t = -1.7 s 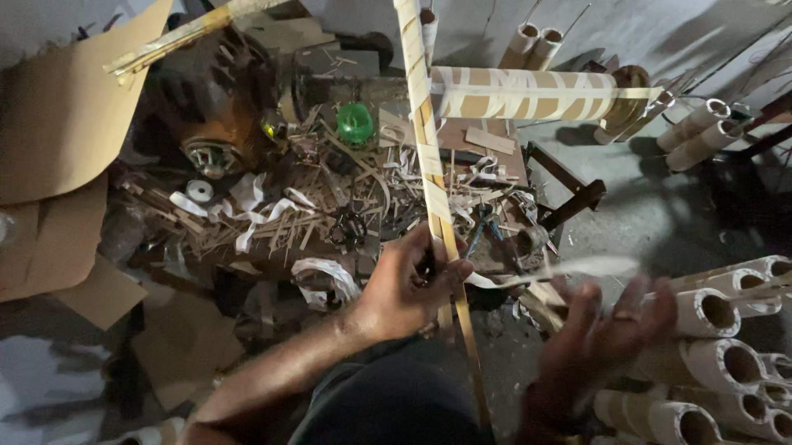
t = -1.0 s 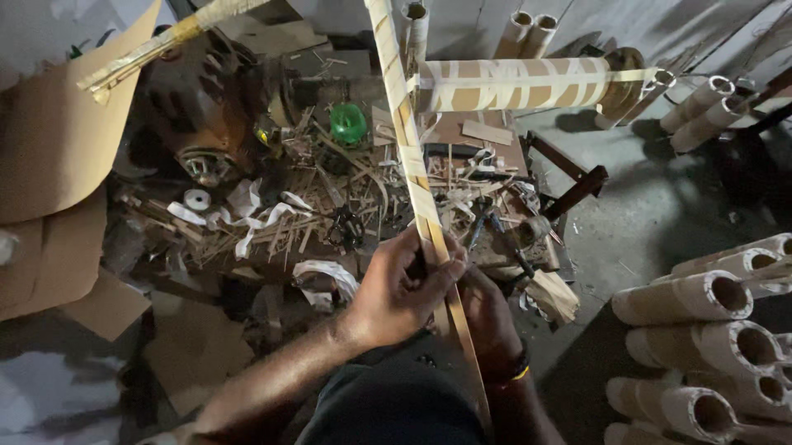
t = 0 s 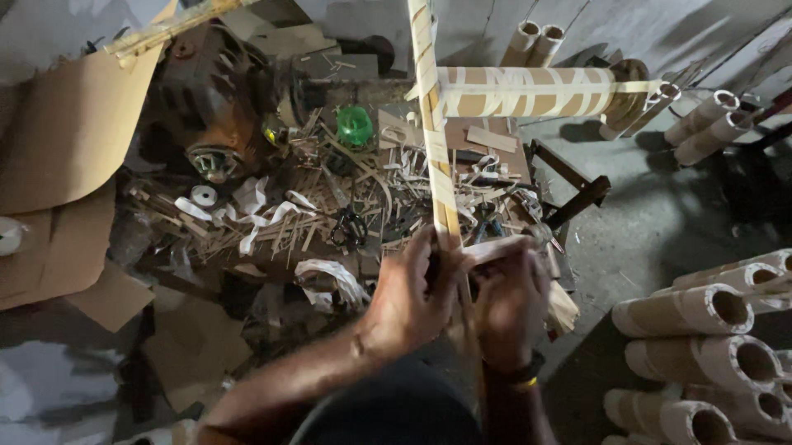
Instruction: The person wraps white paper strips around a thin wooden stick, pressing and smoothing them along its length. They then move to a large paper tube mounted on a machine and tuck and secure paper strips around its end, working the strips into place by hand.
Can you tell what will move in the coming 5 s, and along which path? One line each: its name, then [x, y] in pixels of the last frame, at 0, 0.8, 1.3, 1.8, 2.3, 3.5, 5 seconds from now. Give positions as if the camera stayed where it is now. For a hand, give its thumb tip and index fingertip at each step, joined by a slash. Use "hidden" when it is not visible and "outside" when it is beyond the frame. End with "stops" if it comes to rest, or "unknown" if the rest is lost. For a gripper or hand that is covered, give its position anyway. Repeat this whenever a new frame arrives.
L-shaped paper-wrapped wooden stick: [437, 155] [429, 144] [418, 148] [454, 156] [447, 146] [451, 144] [520, 155]
white paper strip: [493, 250] [491, 265] [500, 279] [511, 303] [519, 295] [478, 355] [518, 299]
left hand: [459, 259]/[450, 252] [453, 265]/[450, 254] [466, 291]/[448, 254] [463, 311]/[473, 280] [448, 273]/[470, 264] [456, 259]/[457, 255] [515, 302]/[507, 298]
right hand: [497, 261]/[502, 235] [506, 288]/[521, 243] [511, 285]/[521, 272] [532, 301]/[520, 320] [531, 300]/[566, 291] [426, 345]/[435, 322] [521, 314]/[514, 288]

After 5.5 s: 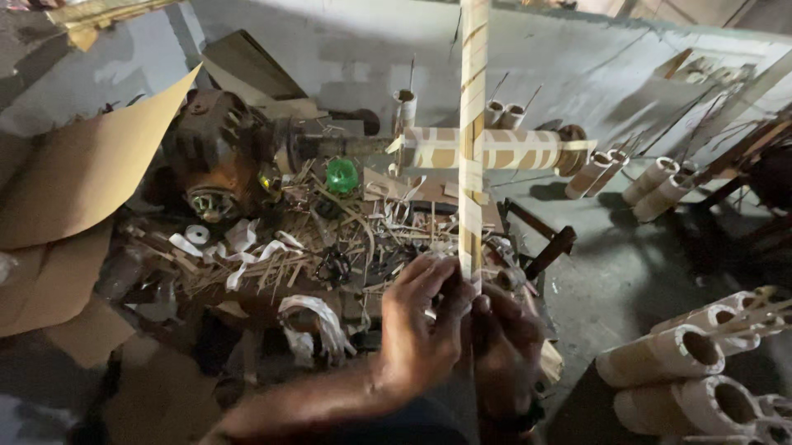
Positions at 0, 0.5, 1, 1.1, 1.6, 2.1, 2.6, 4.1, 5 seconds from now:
L-shaped paper-wrapped wooden stick: [471, 167] [460, 179] [471, 191] [483, 190] [461, 188] [444, 178] [476, 181] [426, 181] [413, 190]
white paper strip: [475, 284] [460, 309] [457, 329] [456, 330] [499, 312] [511, 295] [522, 299] [523, 287] [479, 362]
left hand: [467, 287]/[459, 275] [456, 305]/[459, 274] [428, 329]/[425, 335] [415, 352]/[415, 343] [521, 301]/[530, 307] [468, 278]/[451, 274] [484, 279]/[477, 256] [443, 295]/[456, 279] [439, 324]/[444, 303]
right hand: [479, 300]/[467, 283] [458, 329]/[448, 312] [470, 337]/[462, 326] [474, 339]/[466, 327] [506, 311]/[451, 321] [487, 307]/[481, 293] [506, 304]/[502, 286] [518, 298]/[504, 290] [429, 354]/[445, 346]

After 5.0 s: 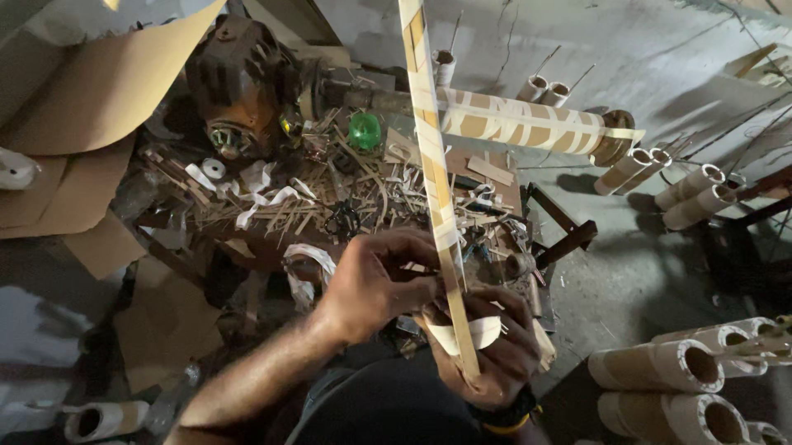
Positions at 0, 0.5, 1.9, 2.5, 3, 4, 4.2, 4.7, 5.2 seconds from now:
L-shaped paper-wrapped wooden stick: [429, 148] [420, 147] [423, 153] [424, 142] [402, 155] [472, 153] [456, 149] [452, 156] [454, 166]
white paper strip: [468, 334] [455, 338] [439, 265] [485, 309] [424, 287] [474, 267] [464, 266] [462, 270] [473, 303]
left hand: [434, 291]/[443, 271] [425, 281]/[438, 268] [427, 275]/[421, 286] [445, 244]/[434, 219] [419, 277]/[440, 249] [456, 279]/[458, 281] [449, 288]/[437, 295] [469, 301]/[463, 295] [449, 287]/[452, 256]
right hand: [419, 318]/[436, 312] [412, 313]/[423, 299] [439, 281]/[436, 275] [461, 270]/[438, 261] [420, 289]/[407, 314] [469, 292]/[471, 277] [459, 296]/[474, 259] [467, 303]/[480, 278] [465, 305]/[473, 307]

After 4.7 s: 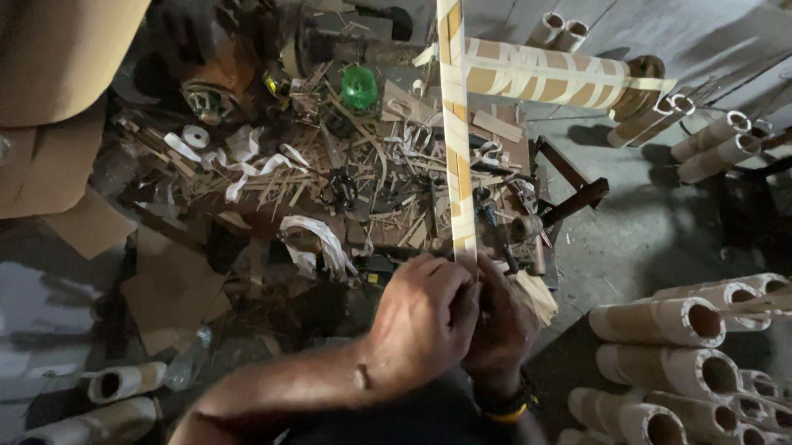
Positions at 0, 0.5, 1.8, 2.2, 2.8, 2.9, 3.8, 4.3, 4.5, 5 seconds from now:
L-shaped paper-wrapped wooden stick: [455, 130] [459, 134] [432, 90] [413, 125] [416, 116] [409, 106] [437, 124] [465, 135] [471, 138] [506, 124]
white paper strip: [465, 257] [477, 287] hidden hidden hidden hidden hidden hidden hidden hidden
left hand: [473, 294]/[466, 288] [451, 277]/[454, 243] [430, 258]/[425, 263] [413, 264]/[407, 266] [406, 268]/[401, 268] [400, 258]/[397, 258] [428, 253]/[431, 248] [449, 260]/[451, 267] [453, 268]/[458, 269] [470, 275]/[463, 265]
right hand: [470, 290]/[484, 264] [468, 289]/[476, 291] [408, 158]/[425, 133] [367, 120]/[375, 96] [401, 119]/[401, 135] [424, 181]/[418, 176] [437, 266]/[420, 257] [446, 280]/[438, 265] [445, 281]/[430, 277] [472, 281]/[455, 283]

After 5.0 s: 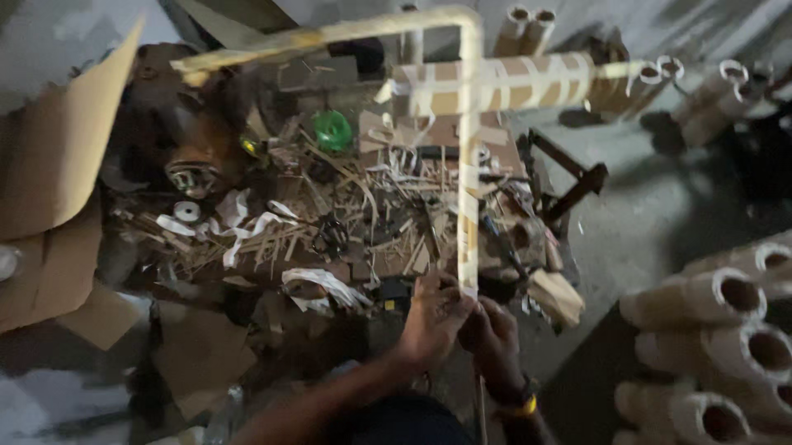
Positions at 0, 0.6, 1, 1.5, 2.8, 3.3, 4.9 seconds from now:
L-shaped paper-wrapped wooden stick: [469, 155] [434, 137] [414, 129] [405, 124] [396, 133] stops
long white paper strip: [250, 231] [250, 231] [250, 231] [250, 231] [250, 231] [256, 195] hidden
left hand: [471, 303]/[462, 293] [380, 68]/[400, 37] [388, 106]/[399, 89] [383, 100]/[394, 88] [286, 239]/[277, 229] [258, 181]/[259, 182] unknown
right hand: [476, 306]/[460, 311] [467, 253]/[454, 263] [461, 247]/[454, 263] [468, 252]/[445, 268] [383, 244]/[382, 233] [356, 242]/[366, 232] [382, 221]/[337, 266]

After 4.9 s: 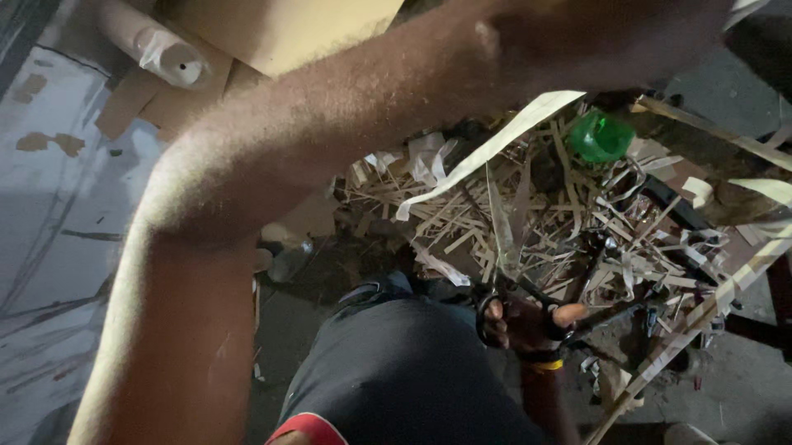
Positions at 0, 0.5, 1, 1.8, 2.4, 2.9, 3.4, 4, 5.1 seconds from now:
L-shaped paper-wrapped wooden stick: [724, 294] [724, 294] [724, 294] [724, 294] [724, 294] [724, 294] [724, 294] [724, 294] [689, 287]
long white paper strip: hidden hidden [556, 126] [354, 176] [370, 244] [374, 259] [421, 229] [513, 318] [516, 346]
black-handled scissors: [510, 274] [520, 274] [476, 235] [480, 229] [466, 197] stops
right hand: [580, 311]/[498, 319] [584, 316]/[499, 317] [535, 262]/[453, 265] [477, 245]/[471, 261] [512, 210]/[537, 194] [569, 157]/[602, 139] [536, 231]/[541, 223] [570, 325]/[584, 308] [599, 335]/[581, 347]

